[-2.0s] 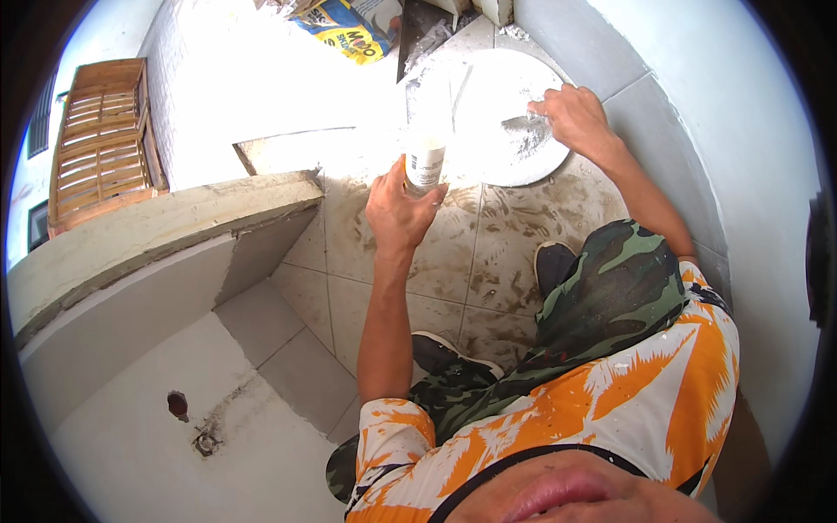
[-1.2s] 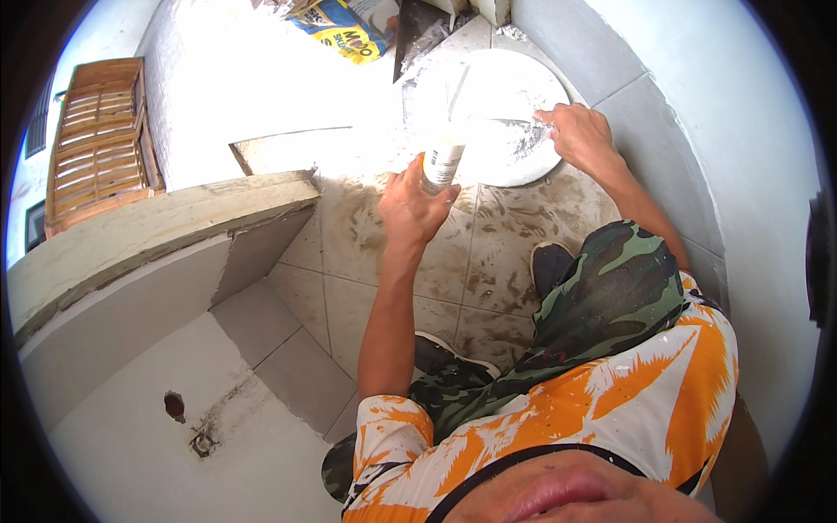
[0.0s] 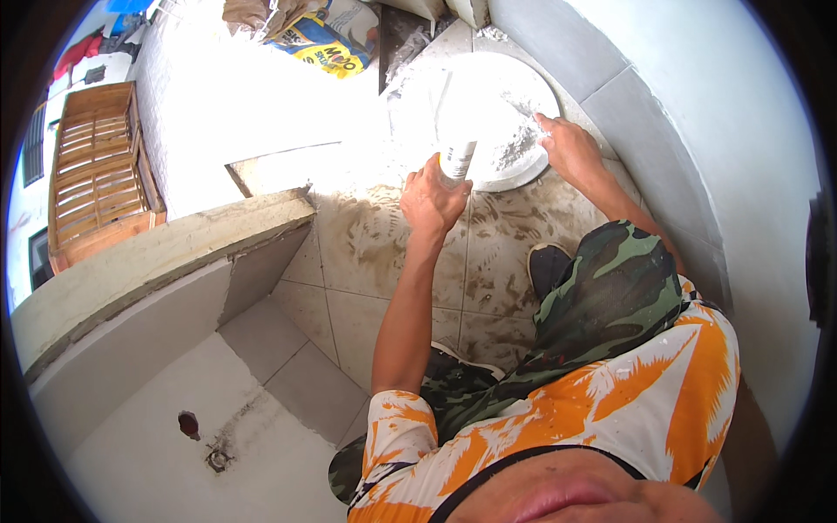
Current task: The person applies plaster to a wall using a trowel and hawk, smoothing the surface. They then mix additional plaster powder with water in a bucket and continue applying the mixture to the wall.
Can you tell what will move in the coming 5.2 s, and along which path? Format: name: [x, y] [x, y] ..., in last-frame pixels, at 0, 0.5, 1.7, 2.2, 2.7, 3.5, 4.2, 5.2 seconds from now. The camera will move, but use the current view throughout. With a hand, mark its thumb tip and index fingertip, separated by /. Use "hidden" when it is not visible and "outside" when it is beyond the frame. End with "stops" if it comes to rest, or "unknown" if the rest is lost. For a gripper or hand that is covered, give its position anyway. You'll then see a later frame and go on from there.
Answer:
white plastic sealant tube: [459, 148] [386, 177] [405, 178] [416, 178] [470, 161] [465, 151] [376, 203] [345, 227]
small metal trowel: [528, 119] [510, 139] [512, 125] [518, 129] [534, 117] [529, 118] [505, 102] [504, 120]
left hand: [466, 186]/[436, 160] [416, 193]/[394, 190] [436, 204]/[408, 186] [445, 203]/[414, 184] [476, 193]/[448, 177] [470, 187]/[438, 166] [407, 209]/[382, 202] [385, 226]/[359, 221]
right hand: [546, 140]/[537, 117] [525, 151]/[511, 131] [531, 135]/[518, 118] [545, 135]/[526, 122] [553, 127]/[540, 107] [547, 138]/[536, 115] [532, 105]/[516, 97] [529, 102]/[510, 99]

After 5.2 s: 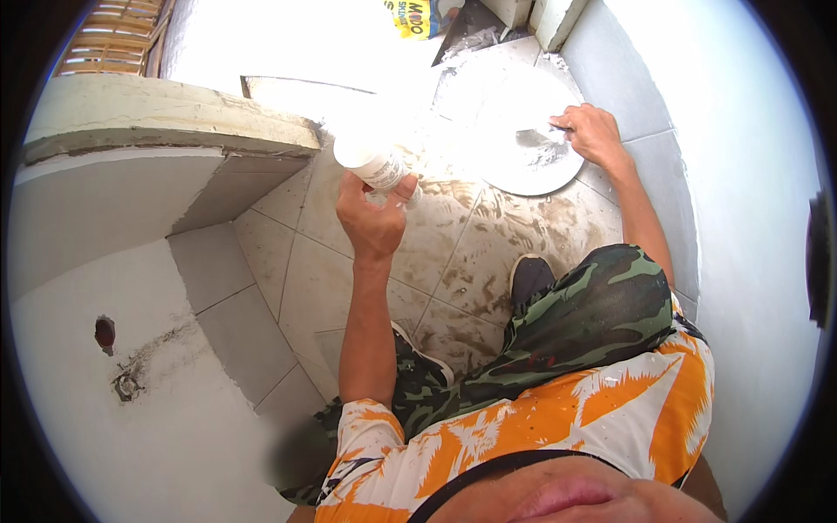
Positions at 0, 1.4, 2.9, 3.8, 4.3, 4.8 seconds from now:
white plastic sealant tube: [371, 162] [407, 158] [429, 158] [442, 156] [493, 157] [500, 158]
small metal trowel: [540, 135] [571, 139] [550, 138] [551, 136] [554, 153] [558, 152]
left hand: [416, 176]/[387, 162] [444, 177]/[417, 163] [459, 181]/[433, 167] [467, 182]/[443, 164] [491, 191]/[467, 156] [492, 186]/[473, 161]
right hand: [569, 129]/[553, 120] [583, 150]/[577, 129] [568, 150]/[557, 131] [579, 146]/[569, 131] [569, 164]/[566, 145] [572, 165]/[572, 143]

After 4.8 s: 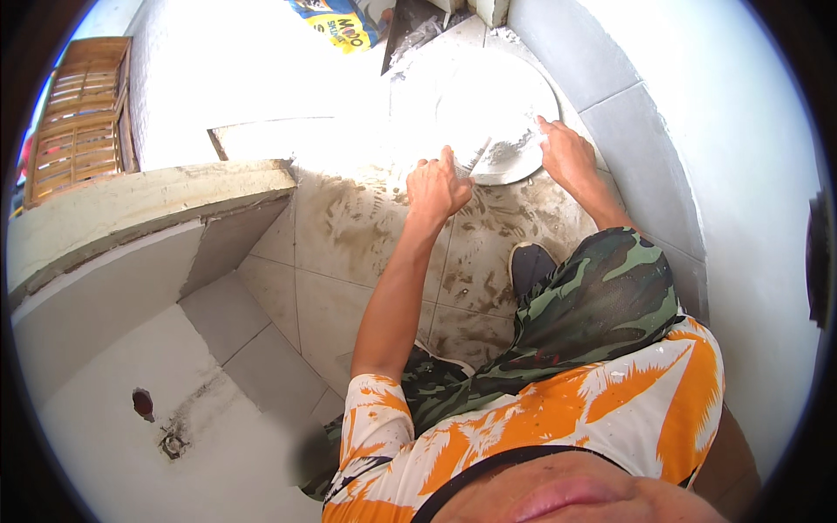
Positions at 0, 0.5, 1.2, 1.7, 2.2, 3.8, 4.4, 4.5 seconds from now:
white plastic sealant tube: [472, 152] [472, 150] [401, 147] [318, 199] [321, 216] stops
small metal trowel: [530, 132] [530, 132] [527, 113] [539, 113] [523, 102] [498, 136] [541, 124] [543, 125]
left hand: [470, 183]/[445, 162] [470, 181]/[448, 158] [429, 172]/[378, 145] [354, 197]/[326, 195] [342, 209]/[302, 205] [341, 207]/[299, 202] [353, 205]/[306, 197] [353, 205]/[306, 196]
right hand: [547, 142]/[542, 119] [546, 148]/[541, 124] [546, 131]/[538, 104] [553, 120]/[547, 95] [544, 109]/[532, 94] [514, 148]/[501, 126] [555, 137]/[548, 115] [554, 138]/[547, 116]

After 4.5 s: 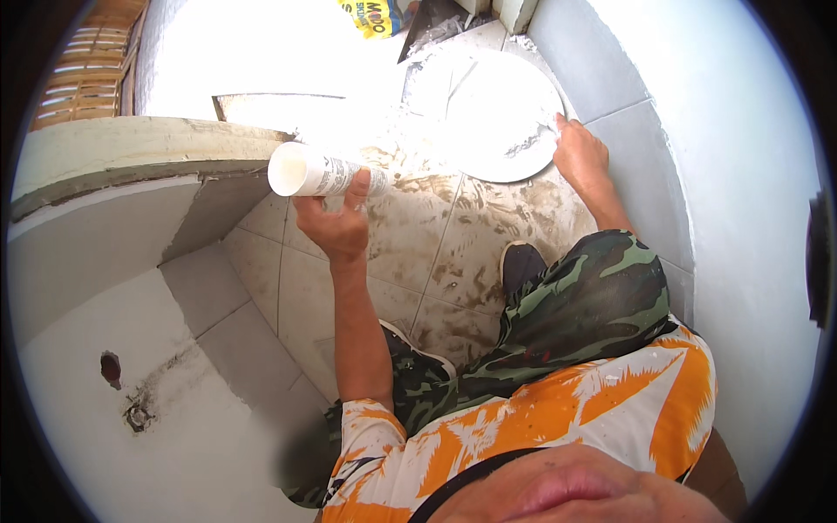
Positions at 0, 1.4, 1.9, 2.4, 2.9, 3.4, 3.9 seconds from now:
white plastic sealant tube: [326, 175] [354, 169] [367, 164] [370, 159] [373, 158] [385, 158] [448, 142]
small metal trowel: [551, 126] [558, 116] [531, 134] [541, 121] [530, 129] [538, 130] [527, 128]
left hand: [362, 171]/[315, 157] [394, 168]/[354, 147] [408, 169]/[370, 147] [413, 169]/[376, 146] [416, 167]/[380, 146] [427, 168]/[393, 147] [458, 172]/[426, 135]
right hand: [560, 139]/[555, 118] [573, 133]/[565, 113] [542, 147]/[536, 125] [553, 131]/[547, 110] [551, 140]/[542, 118] [555, 143]/[546, 121] [541, 138]/[536, 114]

